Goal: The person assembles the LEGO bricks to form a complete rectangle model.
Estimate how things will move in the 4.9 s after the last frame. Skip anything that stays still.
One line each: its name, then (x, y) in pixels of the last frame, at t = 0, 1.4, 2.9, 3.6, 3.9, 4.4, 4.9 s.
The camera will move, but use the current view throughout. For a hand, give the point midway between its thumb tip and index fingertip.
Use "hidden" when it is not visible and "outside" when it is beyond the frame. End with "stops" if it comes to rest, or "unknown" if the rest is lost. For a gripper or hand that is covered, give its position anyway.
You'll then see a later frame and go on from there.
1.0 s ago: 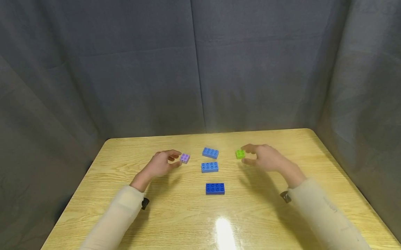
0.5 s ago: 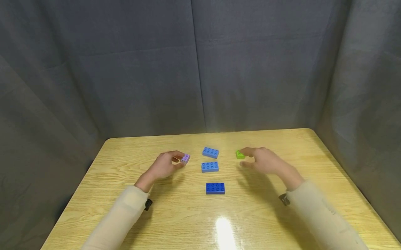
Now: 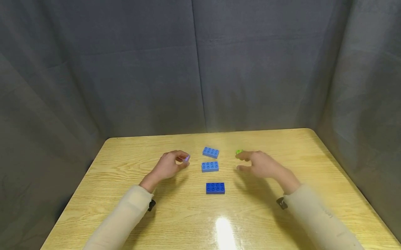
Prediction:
dark blue long brick: (216, 188) (216, 188) (216, 188) (216, 188) (218, 186) (223, 182) (225, 177)
left hand: (191, 158) (200, 161) (207, 163) (205, 164) (204, 165) (202, 168) (202, 170)
right hand: (235, 160) (227, 174) (221, 183) (221, 184) (224, 182) (228, 178) (231, 173)

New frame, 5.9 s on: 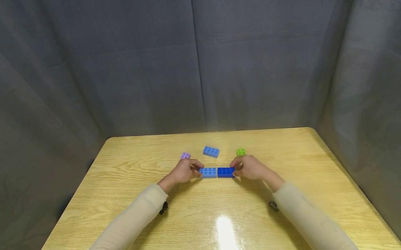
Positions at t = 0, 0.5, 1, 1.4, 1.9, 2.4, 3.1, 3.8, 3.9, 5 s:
right hand: (231, 168) (231, 168) (230, 164) (227, 158) (223, 152) (220, 150) (218, 149) (215, 150) (215, 150) (220, 150)

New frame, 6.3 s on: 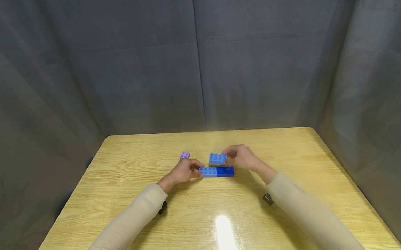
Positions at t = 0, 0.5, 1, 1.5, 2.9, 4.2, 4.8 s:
light blue long brick: (218, 159) (218, 165) (217, 167) stops
right hand: (223, 157) (222, 162) (222, 165) stops

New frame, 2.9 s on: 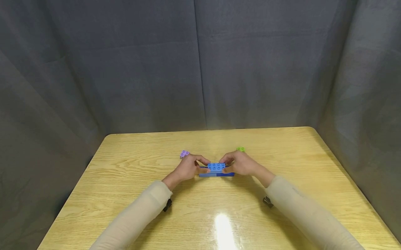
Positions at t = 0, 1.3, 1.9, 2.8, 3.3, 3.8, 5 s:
right hand: (221, 165) (221, 166) (221, 166) (223, 160) (229, 152) (237, 147) (240, 149)

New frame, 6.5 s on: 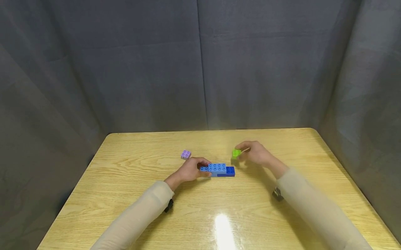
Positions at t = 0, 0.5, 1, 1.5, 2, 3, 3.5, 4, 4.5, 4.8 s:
small lime green brick: (236, 154) (233, 159) (232, 163) (231, 167) stops
right hand: (237, 151) (233, 156) (232, 161) (230, 164) stops

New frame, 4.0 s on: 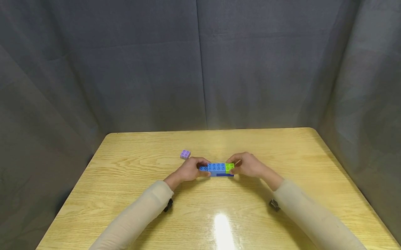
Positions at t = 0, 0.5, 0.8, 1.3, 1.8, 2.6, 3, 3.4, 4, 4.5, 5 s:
small purple brick: (185, 154) (185, 154) (185, 154) (186, 154) (187, 154) (187, 155) (188, 157) (188, 158) (188, 158) (188, 158) (192, 160)
left hand: (212, 167) (211, 167) (208, 165) (199, 156) (189, 152) (188, 153) (190, 152) (191, 155) (191, 156) (191, 156) (195, 158)

